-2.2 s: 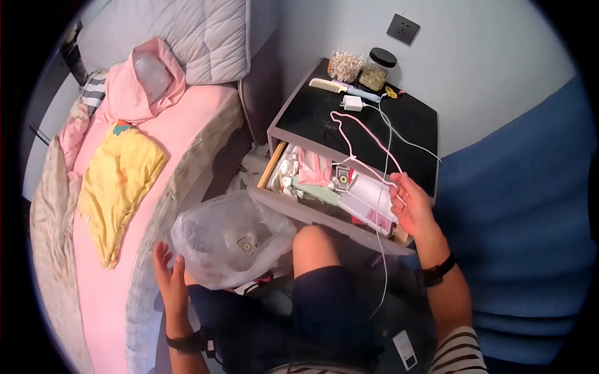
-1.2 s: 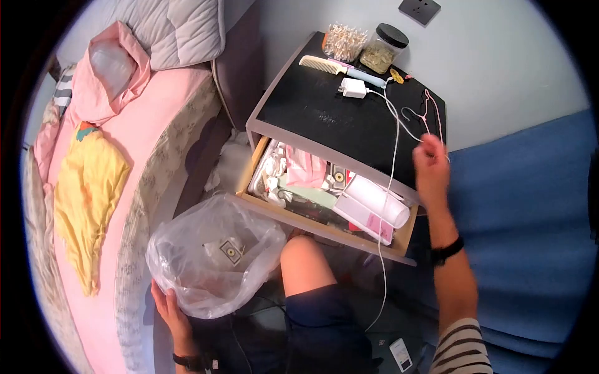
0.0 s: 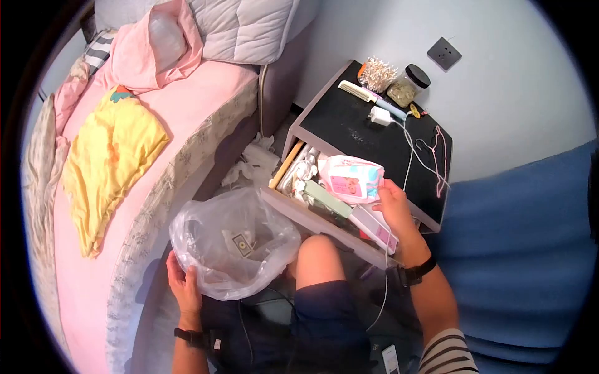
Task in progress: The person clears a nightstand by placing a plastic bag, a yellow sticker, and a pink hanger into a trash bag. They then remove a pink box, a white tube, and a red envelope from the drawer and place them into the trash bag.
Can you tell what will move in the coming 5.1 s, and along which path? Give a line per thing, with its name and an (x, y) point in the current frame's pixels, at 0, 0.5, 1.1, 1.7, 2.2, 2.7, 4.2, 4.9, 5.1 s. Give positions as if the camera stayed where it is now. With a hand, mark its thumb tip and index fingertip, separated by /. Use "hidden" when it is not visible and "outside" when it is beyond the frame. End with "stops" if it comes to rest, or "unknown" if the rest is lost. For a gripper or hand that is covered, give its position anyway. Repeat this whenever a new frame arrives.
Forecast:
translucent plastic trash bag: (234, 243) (226, 248) (230, 248) (237, 248) (233, 241) (245, 216) (211, 195) (229, 196) (232, 195)
pink wipes packet: (353, 179) (243, 245) (229, 242) stops
bunch of crumpled white tissues: (303, 175) (303, 175) (300, 183) (329, 175) (230, 253) hidden hidden hidden hidden
crumpled white paper scrap: hidden hidden hidden hidden (333, 186) (328, 182) (235, 240) (249, 234) (249, 234)
left hand: (191, 267)/(178, 248) (181, 272)/(174, 255) (174, 270)/(173, 254) (178, 272)/(177, 256) (170, 241)/(175, 221) (187, 168)/(198, 150) (158, 188)/(170, 155) (151, 183)/(165, 155) (161, 172)/(165, 153)
right hand: (380, 187)/(371, 184) (267, 251)/(262, 245) (303, 198)/(302, 164) (332, 176)/(335, 168) (238, 253)/(236, 228) (328, 176)/(324, 176) (247, 234)/(243, 229) (318, 222)/(318, 218) (338, 194)/(338, 179)

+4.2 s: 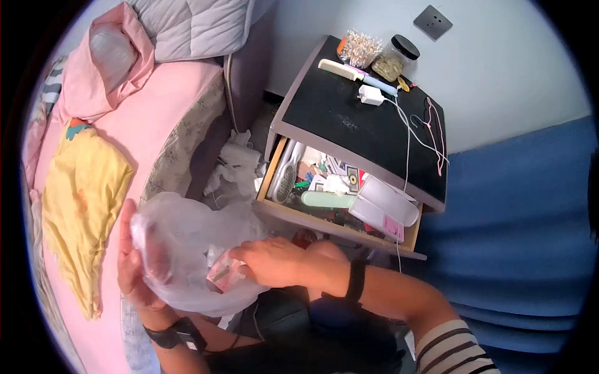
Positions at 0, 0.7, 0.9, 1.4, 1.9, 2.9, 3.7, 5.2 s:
translucent plastic trash bag: (197, 251) (209, 247) (211, 246) (206, 244) (209, 241) (212, 238) (196, 239) (211, 240)
crumpled white paper scrap: (234, 265) (246, 252) (246, 252) (246, 252) (246, 252) (246, 252) (246, 252) hidden
small white tissue: (335, 184) (335, 184) (332, 183) (343, 202) hidden hidden hidden (418, 127)
small stack of playing cards: (353, 178) (353, 178) (353, 178) (353, 178) (317, 182) (341, 110) (341, 110) hidden
large bunch of playing cards: (334, 165) (334, 165) (334, 165) (334, 165) (334, 168) (335, 172) (346, 168) (353, 112)
left hand: (131, 259)/(134, 203) (123, 249)/(129, 200) (129, 233)/(129, 197) (126, 243)/(129, 196) (133, 236)/(130, 193) (129, 240)/(140, 190) (122, 244)/(131, 195) (126, 237)/(133, 195)
right hand: (248, 266)/(242, 259) (323, 230)/(320, 224) (336, 190)/(333, 172) (340, 209)/(342, 201) (324, 182)/(331, 168) (337, 184)/(337, 171) (347, 186)/(351, 172) (398, 125)/(404, 113)

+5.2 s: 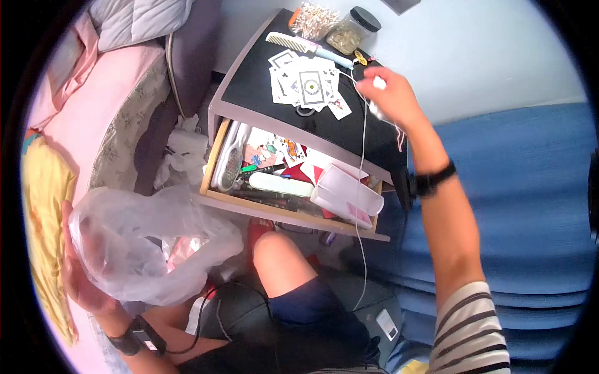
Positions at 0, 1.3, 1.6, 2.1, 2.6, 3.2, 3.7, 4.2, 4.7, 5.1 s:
translucent plastic trash bag: (153, 245) (164, 266) (170, 266) (178, 264) (171, 264) (158, 250) (173, 256) (177, 254) (187, 238) (159, 254)
small white tissue: (377, 101) (320, 230) (349, 227) (415, 229) (439, 232) (542, 284) (494, 287) (444, 285) (401, 280) (354, 235)
white charger with cable: (325, 65) (325, 65) (325, 68) (337, 86) (351, 99) (454, 239) (409, 360) hidden hidden hidden
left hand: (69, 257)/(73, 206) (79, 293)/(77, 239) (82, 291)/(81, 232) (82, 284)/(88, 226) (108, 278)/(99, 230) (89, 265)/(89, 231) (89, 259)/(88, 223) (93, 258)/(94, 220) (105, 244)/(105, 207) (116, 249)/(96, 232)
right hand: (354, 98)/(361, 85) (317, 234)/(324, 227) (346, 207)/(351, 201) (419, 212)/(415, 216) (448, 213)/(444, 214) (560, 273)/(558, 267) outside outside (399, 270)/(400, 271) (349, 221)/(352, 225)

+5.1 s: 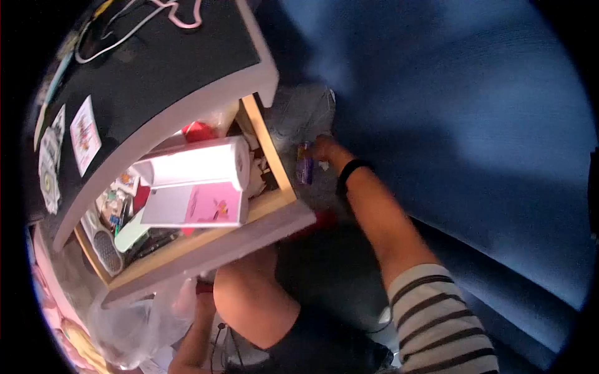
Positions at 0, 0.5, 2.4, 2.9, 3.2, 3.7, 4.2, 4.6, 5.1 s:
translucent plastic trash bag: (140, 325) (136, 338) hidden hidden hidden (156, 359) outside hidden outside
clear plastic piece with white rim: (315, 110) (315, 110) (315, 110) (320, 124) (326, 143) (372, 336) hidden outside hidden
right hand: (299, 153)/(316, 149) (295, 181)/(305, 172) unknown

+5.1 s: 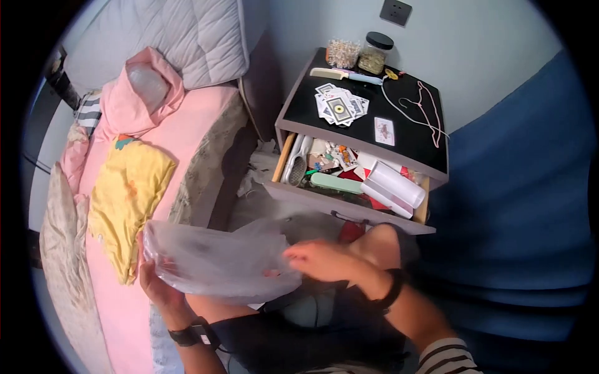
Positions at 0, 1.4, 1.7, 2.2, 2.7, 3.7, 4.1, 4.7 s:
translucent plastic trash bag: (220, 262) (270, 213) (267, 211) (271, 214) (270, 214) (245, 217) (230, 227) (216, 229)
white and pink cylindrical case: (393, 188) (383, 185) (383, 190) (437, 129) (429, 121) stops
red envelope: hidden (388, 156) (388, 156) (388, 156) (386, 178) (386, 194) (284, 243) (265, 240)
left hand: (151, 261)/(145, 231) (221, 181)/(222, 163) (218, 179)/(218, 162) (218, 179)/(218, 162) (216, 179)/(216, 162) (193, 195)/(200, 169) (201, 230)/(209, 185) (173, 244)/(179, 198)
right hand: (295, 261)/(288, 255) (395, 208)/(399, 183) (404, 205)/(404, 176) (421, 142)/(433, 130) (406, 198)/(408, 191) (438, 209)/(432, 206) (336, 247)/(332, 229) (280, 242)/(280, 234)

